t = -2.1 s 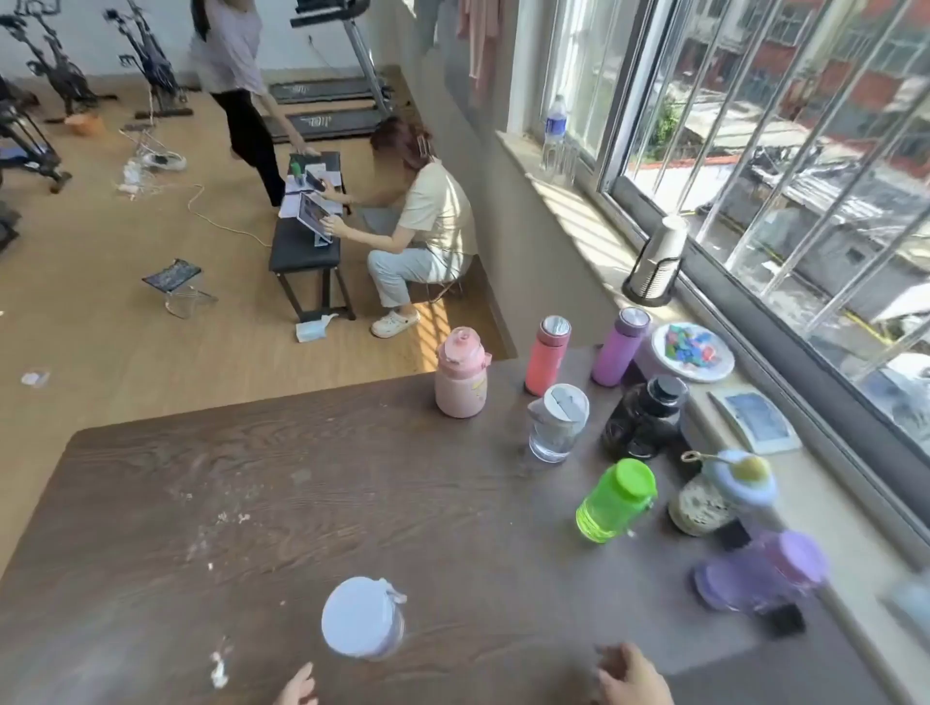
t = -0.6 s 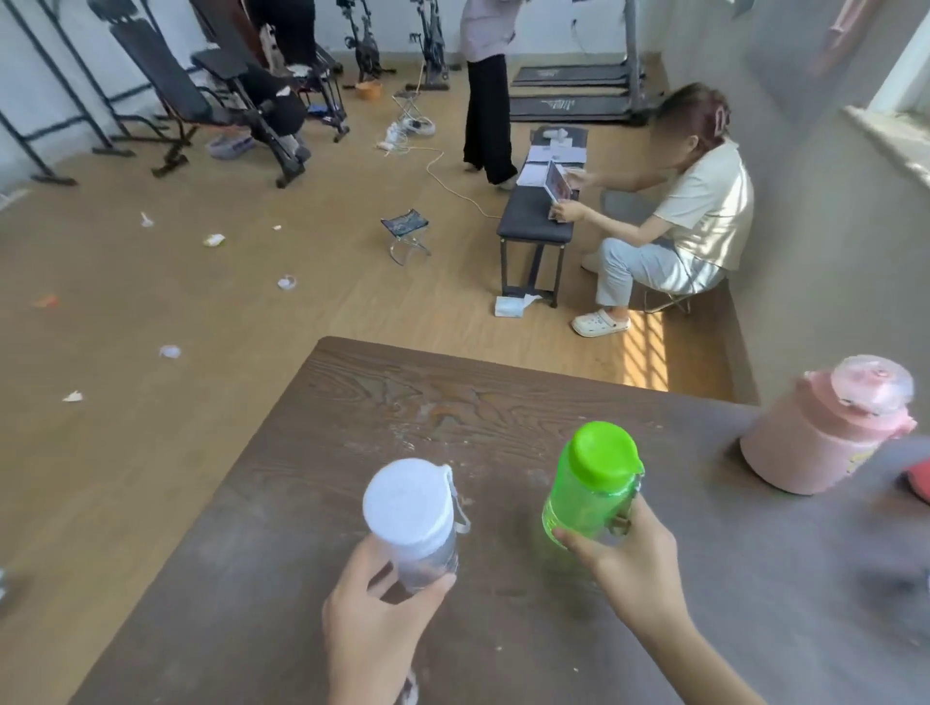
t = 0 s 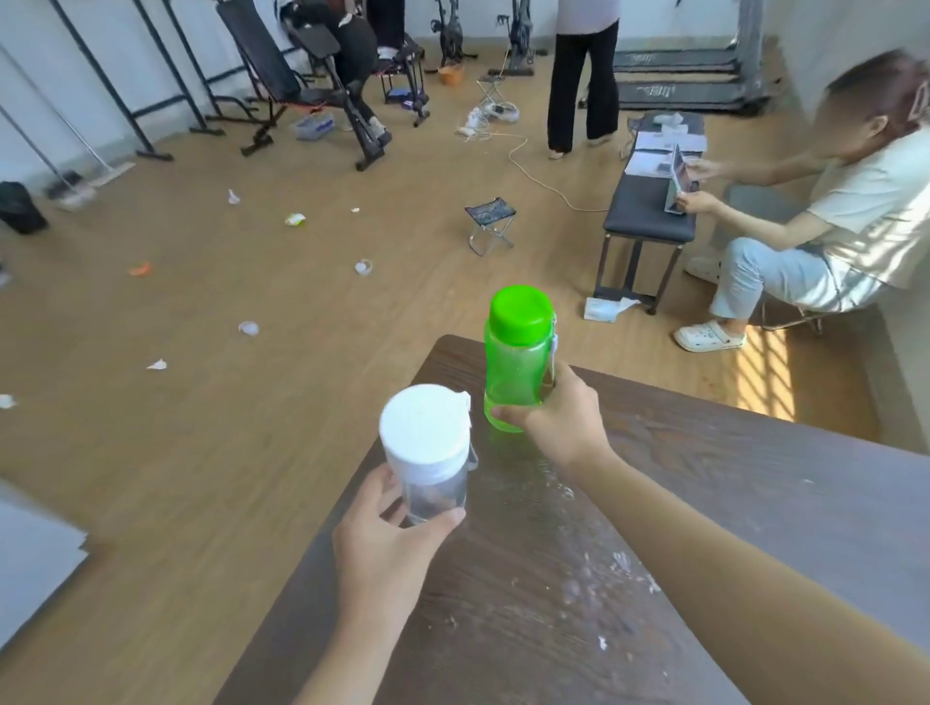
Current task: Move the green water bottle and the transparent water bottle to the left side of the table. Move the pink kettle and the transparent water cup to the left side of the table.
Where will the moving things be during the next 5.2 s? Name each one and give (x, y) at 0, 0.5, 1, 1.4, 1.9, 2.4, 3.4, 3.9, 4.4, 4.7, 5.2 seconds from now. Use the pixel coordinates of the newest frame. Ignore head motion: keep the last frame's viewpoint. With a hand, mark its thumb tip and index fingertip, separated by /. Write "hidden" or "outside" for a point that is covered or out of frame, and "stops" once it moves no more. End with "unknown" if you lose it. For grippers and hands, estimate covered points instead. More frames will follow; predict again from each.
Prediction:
green water bottle: (519, 356) (487, 347) stops
tall clear bottle with white cap: (430, 455) (428, 431) (430, 439) stops
pink cartoon kettle: outside outside outside outside outside outside outside (683, 548) outside outside outside
clear cup with white and gray lid: outside outside outside outside outside outside outside outside (530, 573) (386, 606) (359, 596)
left hand: (466, 517)/(414, 462) (464, 499)/(425, 447) (451, 543)/(428, 531) (657, 592)/(665, 597) outside outside outside (809, 689)/(653, 567) outside outside outside
right hand: (499, 410)/(526, 377) (471, 400)/(499, 369) (493, 406)/(511, 369) (711, 541)/(714, 534) outside outside outside (881, 651)/(929, 580) (492, 647)/(541, 558) (373, 673)/(417, 591) (353, 665)/(397, 572)

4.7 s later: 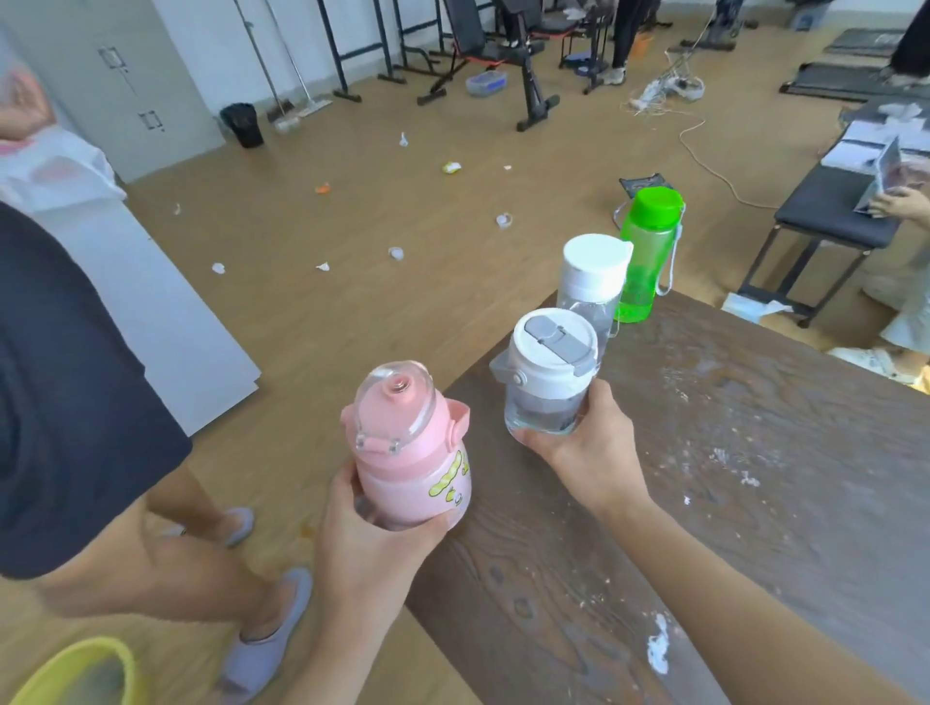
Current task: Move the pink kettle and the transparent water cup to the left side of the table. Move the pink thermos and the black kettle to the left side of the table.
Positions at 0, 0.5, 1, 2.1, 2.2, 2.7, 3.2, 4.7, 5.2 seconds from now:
pink cartoon kettle: (410, 448) (422, 462) (427, 474) hidden hidden hidden hidden (406, 473) (406, 473)
clear cup with white and gray lid: (549, 372) (523, 376) (524, 382) hidden hidden hidden hidden (506, 391) (506, 391)
pink thermos: outside outside outside outside outside outside outside (705, 380) (704, 385)
black kettle: hidden hidden hidden hidden hidden hidden hidden (804, 300) (766, 295)
left hand: (451, 526)/(391, 474) (473, 532)/(406, 473) (480, 539)/(405, 472) outside outside outside outside (722, 435)/(705, 387) (720, 440)/(700, 392)
right hand: (517, 431)/(558, 393) (497, 433)/(537, 389) (499, 440)/(540, 388) outside outside unknown

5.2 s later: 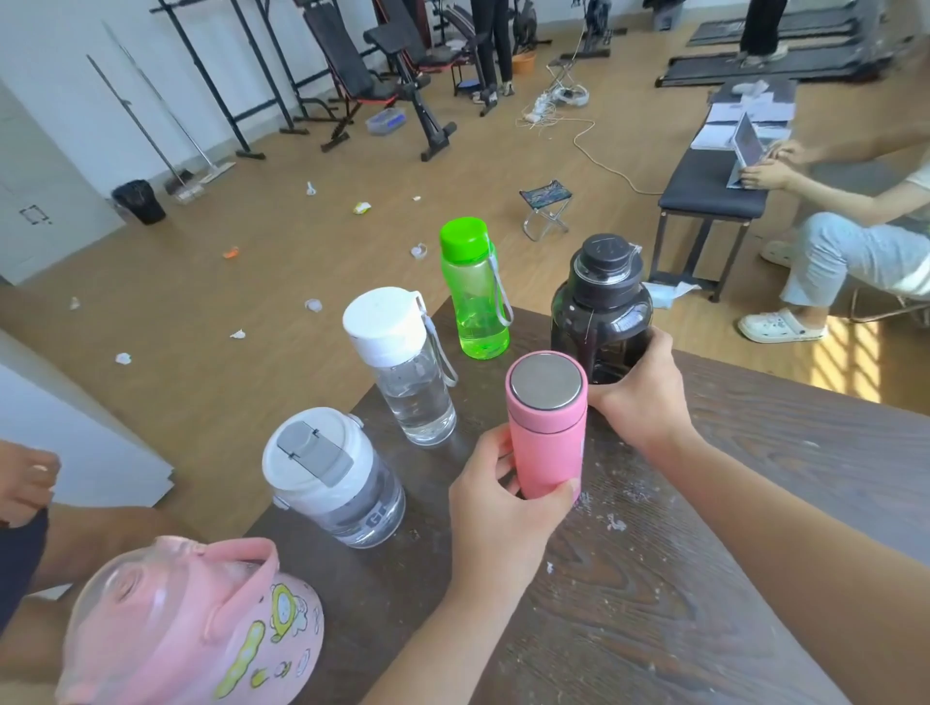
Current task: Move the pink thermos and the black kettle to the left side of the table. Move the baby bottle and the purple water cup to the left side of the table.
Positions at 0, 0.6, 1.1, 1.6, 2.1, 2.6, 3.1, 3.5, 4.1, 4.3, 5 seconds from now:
pink thermos: (548, 426) (529, 436) stops
translucent purple water cup: hidden hidden hidden hidden hidden hidden hidden outside (528, 603) (500, 582) (471, 589)
left hand: (566, 491)/(536, 439) (582, 522)/(546, 526) outside/(921, 603) unknown
right hand: (560, 388)/(627, 334) (617, 434)/(655, 386) outside unknown

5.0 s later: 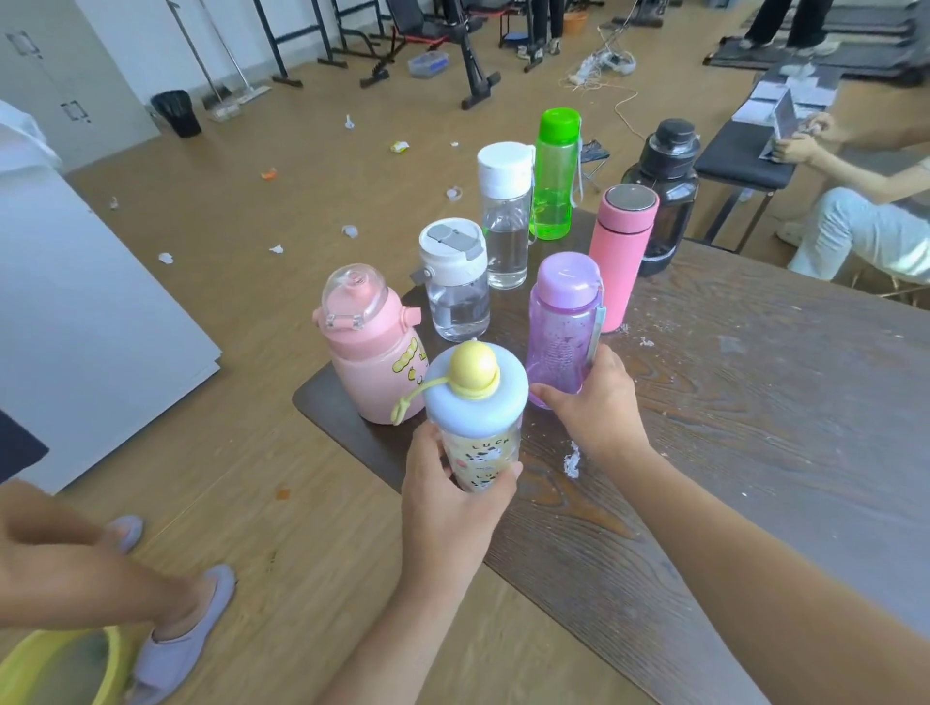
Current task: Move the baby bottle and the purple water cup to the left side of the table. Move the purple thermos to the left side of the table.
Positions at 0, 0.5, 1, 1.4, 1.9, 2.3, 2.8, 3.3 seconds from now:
purple thermos: outside outside outside outside outside outside (823, 208) (791, 223)
left hand: (521, 471)/(464, 421) (725, 511)/(696, 480) outside outside outside outside (820, 259)/(782, 231) (769, 282)/(750, 247)
right hand: (534, 388)/(574, 362) (731, 442)/(782, 409) outside outside outside outside (789, 276)/(795, 255) (767, 284)/(775, 259)

